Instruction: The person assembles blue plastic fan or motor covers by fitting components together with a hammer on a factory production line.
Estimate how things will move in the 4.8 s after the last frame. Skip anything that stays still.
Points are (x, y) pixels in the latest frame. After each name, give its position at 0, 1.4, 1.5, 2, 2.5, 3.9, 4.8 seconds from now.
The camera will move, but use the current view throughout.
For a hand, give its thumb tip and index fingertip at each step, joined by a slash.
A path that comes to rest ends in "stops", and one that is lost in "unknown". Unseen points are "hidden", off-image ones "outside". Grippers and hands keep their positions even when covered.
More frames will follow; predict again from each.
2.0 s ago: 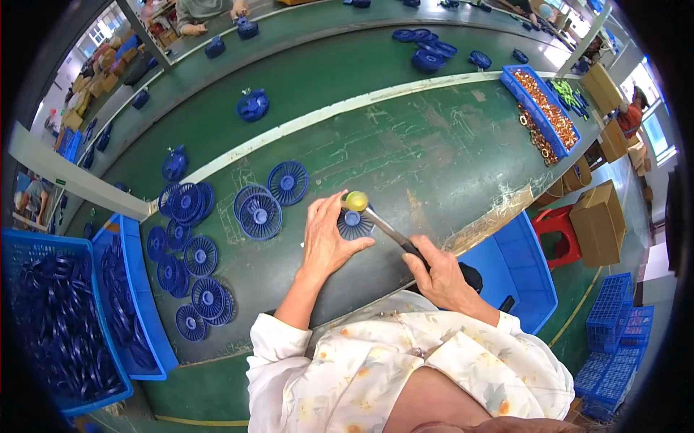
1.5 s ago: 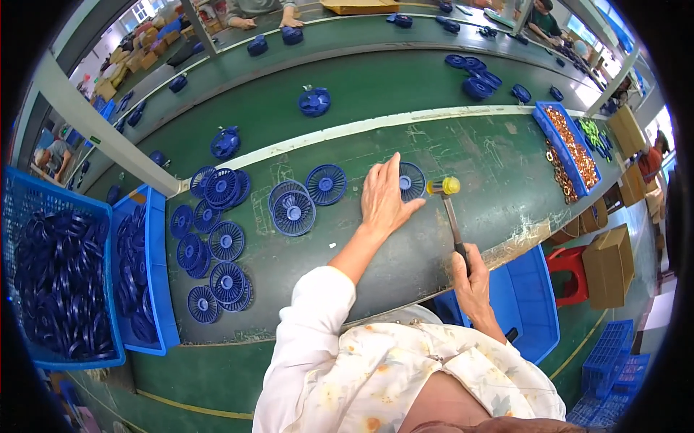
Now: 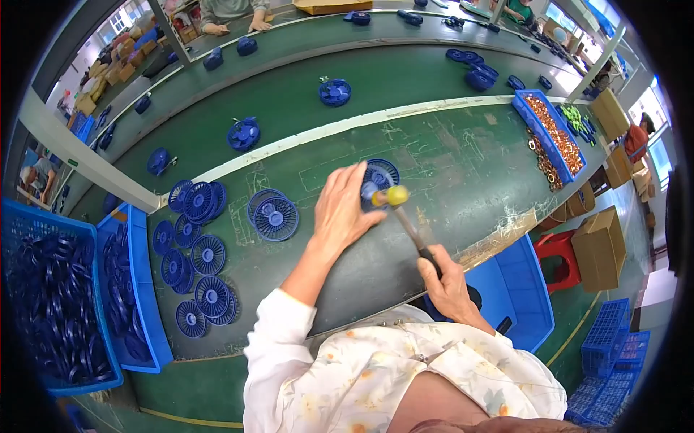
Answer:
yellow-headed mallet: (410, 227) (378, 252) (406, 233) (405, 231) (341, 249) (381, 228) (339, 227)
blue fan cover: (369, 192) (376, 178) (376, 178) hidden hidden hidden hidden
blue fan cover: (275, 219) (341, 229) (357, 203) (374, 175) (374, 175) hidden hidden
blue fan cover: (267, 206) (267, 206) (267, 206) (267, 206) (302, 238) (374, 172) (374, 172)
blue fan cover: (198, 200) (198, 200) (198, 200) (198, 200) (198, 200) (220, 197) (311, 215)
left hand: (378, 218)/(362, 165) (357, 254)/(324, 185) (374, 230)/(342, 161) (306, 227)/(261, 186) (329, 255)/(291, 208) (241, 205)/(206, 181) (307, 272)/(269, 238)
right hand: (418, 262)/(421, 257) (400, 277)/(404, 271) (415, 268)/(416, 262) (415, 265)/(417, 263) (367, 270)/(375, 263) (390, 259)/(393, 255) (366, 251)/(374, 245)

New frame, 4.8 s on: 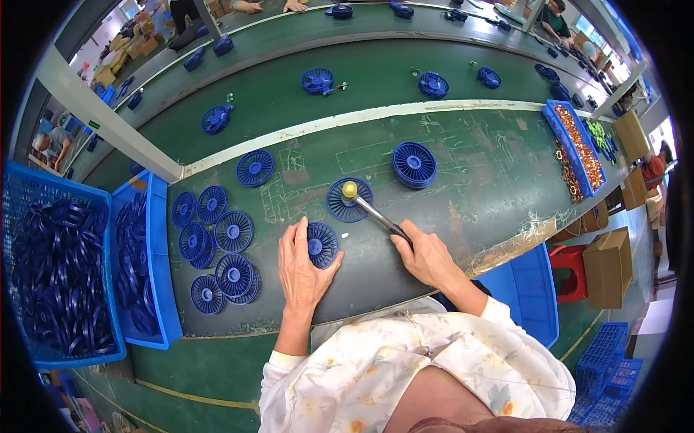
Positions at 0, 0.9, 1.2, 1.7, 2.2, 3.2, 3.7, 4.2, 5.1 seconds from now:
yellow-headed mallet: (375, 213) (419, 258) (404, 265) (432, 235) (453, 234) (348, 263) (386, 242) (461, 224) (361, 225)
blue fan cover: (255, 168) (255, 168) (255, 168) (255, 168) (255, 168) (255, 168) (255, 168) (255, 168) (336, 209)
blue fan cover: (317, 246) (370, 246) (373, 246) (348, 195) (415, 156) (418, 157) (418, 157) hidden hidden
blue fan cover: hidden (305, 248) (305, 248) (305, 248) (305, 248) (318, 252) (332, 228) (420, 154) (420, 154)
left hand: (336, 255)/(302, 217) (383, 272)/(360, 215) (381, 271)/(356, 209) (364, 217)/(334, 169) (420, 176)/(400, 123) (337, 270)/(294, 222) (352, 247)/(315, 194) (413, 168)/(378, 117) (354, 227)/(306, 174)
right hand: (400, 240)/(407, 234) (429, 285)/(434, 275) (422, 287)/(430, 282) (440, 270)/(442, 268) (455, 267)/(455, 266) (378, 279)/(384, 272) (405, 272)/(407, 264) (456, 260)/(454, 262) (386, 251)/(394, 245)

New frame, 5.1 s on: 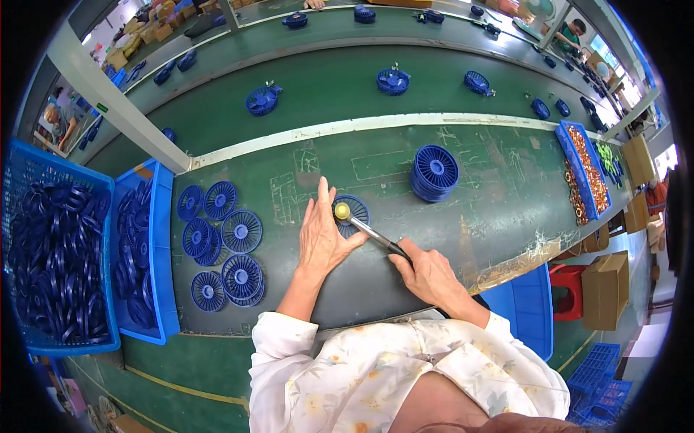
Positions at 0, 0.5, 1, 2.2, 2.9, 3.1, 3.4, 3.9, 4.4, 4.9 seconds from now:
yellow-headed mallet: (372, 233) (369, 237) (468, 223) (402, 228) (376, 228) (402, 231) (464, 226) (475, 221) (450, 175) (404, 105)
blue fan cover: (348, 215) (347, 217) (408, 180) (443, 165) (443, 165) (443, 165) hidden hidden hidden hidden
blue fan cover: (241, 231) (241, 231) (241, 231) (350, 209) (358, 207) (356, 199) (441, 161) hidden hidden hidden
stack of blue fan covers: hidden hidden hidden hidden hidden hidden hidden (448, 171) (419, 130) (370, 78)
left hand: (364, 234)/(320, 177) (366, 233)/(318, 176) (419, 200)/(382, 126) (361, 237)/(347, 196) (367, 231)/(338, 177) (375, 219)/(339, 166) (445, 183)/(425, 121) (431, 153)/(398, 145) (404, 119)/(402, 126) (365, 68)/(359, 77)
right hand: (395, 261)/(403, 256) (393, 264)/(402, 257) (460, 263)/(457, 262) (414, 263)/(417, 261) (397, 256)/(406, 250) (418, 263)/(423, 257) (457, 268)/(454, 270) (471, 255)/(470, 255) (456, 207)/(461, 206) (418, 126)/(423, 127)

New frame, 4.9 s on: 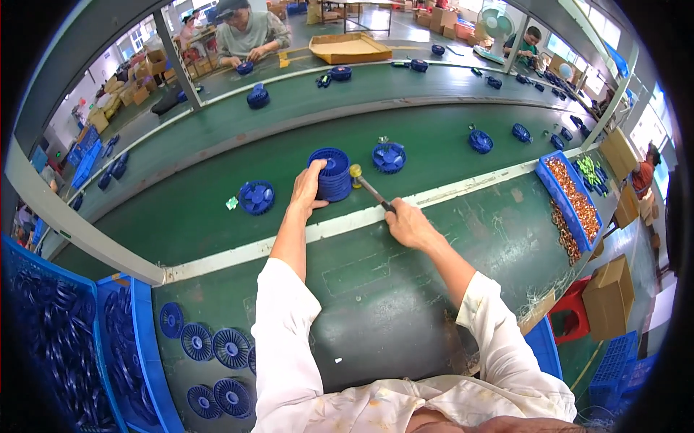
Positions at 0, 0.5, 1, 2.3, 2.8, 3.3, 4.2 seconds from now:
yellow-headed mallet: (372, 191) (406, 308) (354, 357) (397, 322) (346, 357) (325, 365) (391, 324)
blue fan cover: (253, 358) (253, 358) (290, 357) (318, 308) (321, 308) (321, 308) hidden
blue fan cover: (231, 347) (231, 347) (231, 347) (231, 347) (291, 359) (297, 360) (325, 313)
stack of blue fan covers: (330, 175) (506, 271) stops
left hand: (325, 158)/(322, 163) (266, 304)/(237, 274) (313, 368)/(268, 343) (331, 321)/(277, 287) (307, 371)/(260, 340) (314, 372)/(267, 335) (200, 310)/(162, 304)
right hand: (389, 213)/(395, 210) (421, 341)/(419, 344) (381, 383)/(383, 374) (411, 359)/(411, 357) (372, 383)/(372, 374) (357, 385)/(364, 374) (403, 359)/(404, 355)

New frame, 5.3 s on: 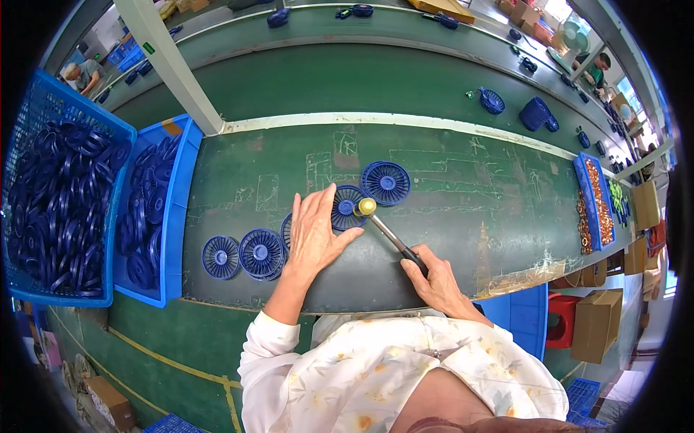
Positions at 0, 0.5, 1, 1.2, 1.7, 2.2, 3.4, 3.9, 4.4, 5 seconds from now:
yellow-headed mallet: (389, 233) (388, 244) (409, 244) (445, 220) (372, 246) (346, 247) (376, 258) (364, 260) (430, 226) (297, 265)
blue fan cover: (293, 232) (293, 232) (293, 232) (293, 232) (315, 237) (322, 236) (387, 187) (387, 187) hidden hidden
blue fan cover: (347, 207) (362, 227) (366, 217) (385, 184) (389, 186) (389, 186) hidden hidden hidden hidden
blue fan cover: (260, 252) (260, 252) (260, 252) (260, 252) (260, 252) (260, 252) (329, 256) (340, 247) (384, 194) (381, 194)
left hand: (358, 234)/(333, 184) (366, 254)/(347, 198) (372, 241)/(350, 183) (392, 211)/(370, 155) (326, 261)/(292, 206) (332, 259)/(301, 202) (342, 281)/(309, 212) (354, 277)/(315, 205) (393, 228)/(361, 156) (291, 277)/(238, 231)
right hand: (405, 264)/(409, 257) (411, 274)/(417, 266) (422, 275)/(427, 268) (441, 261)/(443, 257) (395, 274)/(398, 263) (376, 272)/(383, 265) (394, 285)/(398, 274) (391, 284)/(400, 278) (429, 266)/(430, 262) (331, 281)/(338, 270)

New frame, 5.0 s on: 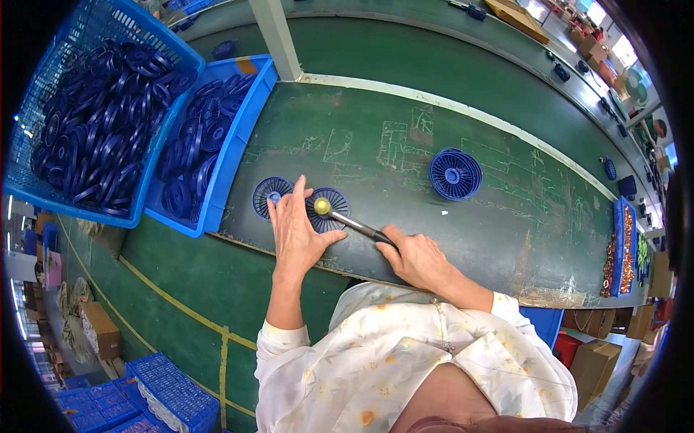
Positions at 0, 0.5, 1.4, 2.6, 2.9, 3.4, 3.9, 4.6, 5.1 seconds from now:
yellow-headed mallet: (352, 224) (390, 226) (407, 223) (363, 233) (362, 229) (469, 226) (508, 228) (479, 191) (478, 196)
blue fan cover: (326, 210) (347, 199) (453, 173) (453, 173) (453, 173) (453, 173) hidden hidden hidden
blue fan cover: (272, 198) (272, 198) (299, 205) (335, 221) (335, 221) (358, 205) (441, 170) hidden hidden
stack of blue fan covers: hidden hidden hidden hidden hidden hidden (462, 175) (446, 159) (448, 157)
left hand: (339, 236)/(300, 177) (363, 223)/(329, 161) (321, 221)/(282, 180) (299, 267)/(273, 231) (300, 257)/(272, 224) (385, 227)/(356, 166) (458, 189)/(425, 129) (447, 146)/(415, 130) (452, 190)/(427, 112)
right hand: (382, 247)/(391, 239) (414, 257)/(417, 247) (421, 257)/(423, 249) (391, 258)/(402, 252) (390, 258)/(399, 250) (468, 262)/(470, 259) (501, 260)/(498, 262) (481, 229)/(487, 230) (480, 232)/(486, 233)

